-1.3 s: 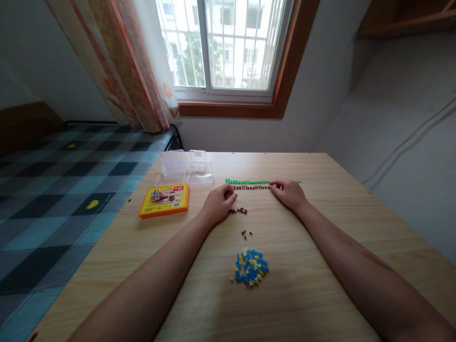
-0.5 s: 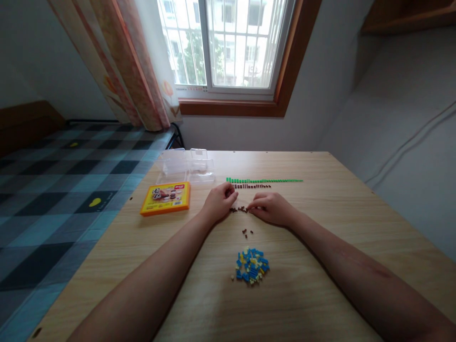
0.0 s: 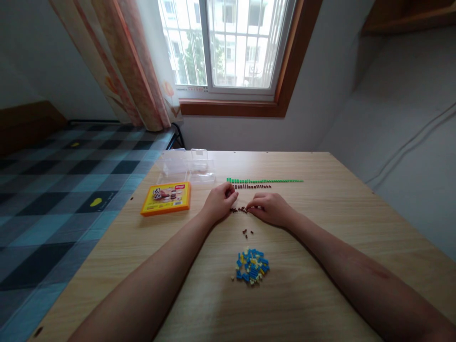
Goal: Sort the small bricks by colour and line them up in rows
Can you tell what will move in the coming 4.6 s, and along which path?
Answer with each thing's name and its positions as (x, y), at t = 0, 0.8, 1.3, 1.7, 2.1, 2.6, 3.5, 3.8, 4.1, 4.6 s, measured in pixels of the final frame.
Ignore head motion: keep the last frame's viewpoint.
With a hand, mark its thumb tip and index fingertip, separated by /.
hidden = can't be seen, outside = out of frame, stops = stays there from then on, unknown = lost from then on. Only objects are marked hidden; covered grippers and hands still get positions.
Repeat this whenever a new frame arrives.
small brown brick: (247, 209) (277, 183) (273, 186) stops
right hand: (249, 210)/(247, 211) (278, 184)/(277, 185) (275, 186)/(273, 187) (275, 186)/(273, 186) (275, 186)/(273, 187) (275, 186)/(273, 186) (275, 187)/(273, 187) (275, 186)/(273, 186) (259, 201)/(254, 201) (252, 208)/(245, 209)

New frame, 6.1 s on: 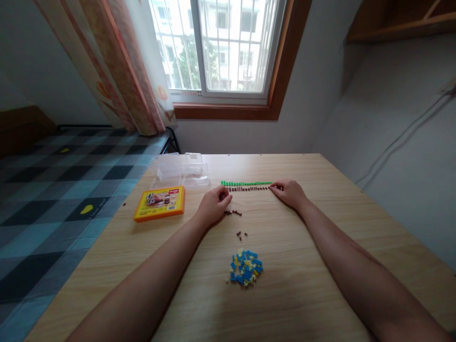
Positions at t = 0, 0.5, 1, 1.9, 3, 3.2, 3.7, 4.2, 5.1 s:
small brown brick: (240, 214) (240, 214) (240, 214) (240, 214) (271, 188) stops
right hand: (272, 188)/(270, 189) (271, 188)/(270, 188) (271, 188)/(269, 187) (243, 217)/(241, 218) (273, 187)/(272, 189) (273, 187)/(272, 189) (273, 187)/(272, 189) (273, 187)/(272, 188) (254, 202)/(252, 203)

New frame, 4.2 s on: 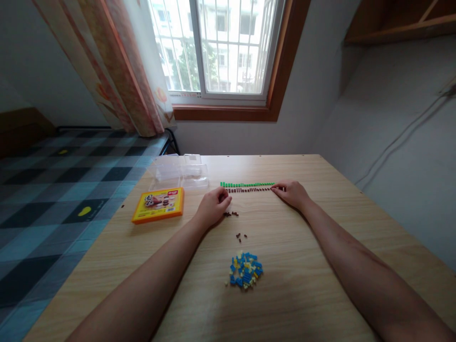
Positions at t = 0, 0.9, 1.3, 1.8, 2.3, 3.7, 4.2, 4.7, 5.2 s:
small brown brick: (237, 215) (237, 215) (237, 215) (252, 197) (276, 186) (274, 189) stops
left hand: (231, 198)/(226, 202) (230, 198)/(226, 202) (231, 197)/(226, 202) (230, 198)/(226, 202) (230, 197)/(226, 202) (230, 198)/(226, 203) (230, 198)/(226, 202) (230, 198)/(226, 202) (221, 214)/(227, 207)
right hand: (273, 188)/(272, 190) (254, 203)/(252, 204) (240, 217)/(238, 217) (256, 198)/(255, 200) (277, 187)/(276, 189) (276, 188)/(274, 188) (276, 188)/(274, 189) (263, 194)/(261, 195) (242, 218)/(236, 217)

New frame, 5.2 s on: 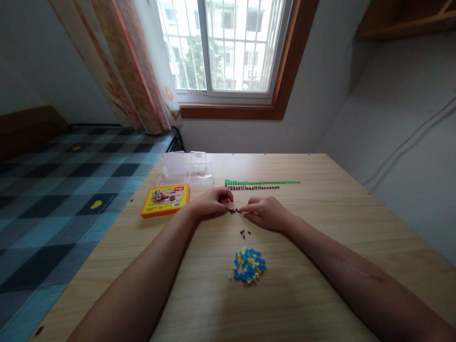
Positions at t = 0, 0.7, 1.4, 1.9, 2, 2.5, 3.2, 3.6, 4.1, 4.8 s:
small brown brick: (239, 211) (247, 211) (246, 210) (246, 210) (250, 206) (283, 185) stops
left hand: (225, 210)/(231, 204) (227, 208)/(232, 201) (230, 206)/(232, 199) (232, 206)/(233, 200) (232, 206)/(233, 200) (231, 204)/(232, 201) (231, 203)/(233, 200) (231, 203)/(233, 200) (230, 204)/(233, 200) (228, 201)/(231, 198)
right hand: (246, 215)/(240, 213) (251, 211)/(247, 212) (249, 211)/(249, 212) (250, 211)/(247, 213) (255, 204)/(252, 206) (285, 186)/(284, 187) (283, 186)/(282, 187) (283, 186)/(281, 188) (284, 184)/(283, 184) (241, 214)/(237, 211)

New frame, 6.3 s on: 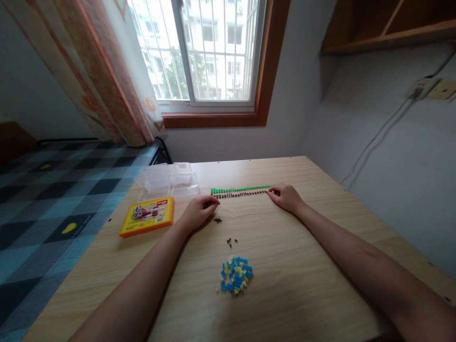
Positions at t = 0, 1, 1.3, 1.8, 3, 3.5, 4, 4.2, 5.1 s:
left hand: (217, 205)/(220, 206) (217, 205)/(220, 206) (217, 205)/(220, 207) (217, 205)/(220, 206) (217, 224)/(222, 219) (221, 221)/(224, 220) (220, 204)/(218, 208) (221, 201)/(218, 205) (228, 207)/(228, 208)
right hand: (271, 193)/(270, 195) (271, 191)/(269, 191) (271, 191)/(269, 193) (271, 192)/(269, 193) (272, 191)/(270, 192) (267, 197)/(264, 199) (254, 207)/(254, 212) (231, 214)/(230, 217) (234, 207)/(228, 206)

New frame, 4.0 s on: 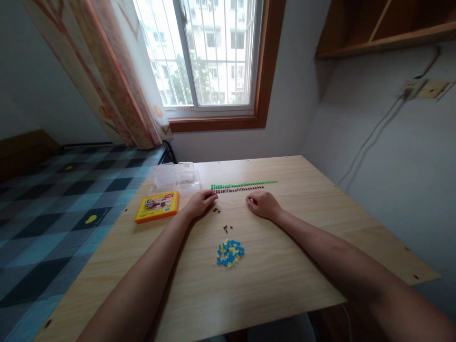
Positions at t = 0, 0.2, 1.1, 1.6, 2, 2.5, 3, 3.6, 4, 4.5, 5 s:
small brown brick: hidden hidden (226, 197) (227, 201) (259, 175) (266, 185) stops
left hand: (218, 197)/(217, 200) (219, 194)/(216, 198) (225, 199)/(225, 200) (225, 202)/(225, 201) (214, 192)/(213, 193) (215, 191)/(214, 196) (216, 191)/(214, 196) (216, 191)/(214, 197) (216, 191)/(214, 197) (216, 206)/(217, 207) (214, 212)/(215, 212)
right hand: (249, 200)/(248, 204) (228, 205)/(227, 208) (230, 199)/(225, 199) (228, 202)/(228, 204) (260, 178)/(259, 179) (268, 185)/(267, 186) (267, 186)/(266, 187) (267, 186)/(266, 187) (267, 186)/(266, 187) (234, 209)/(228, 208) (226, 216)/(221, 213)

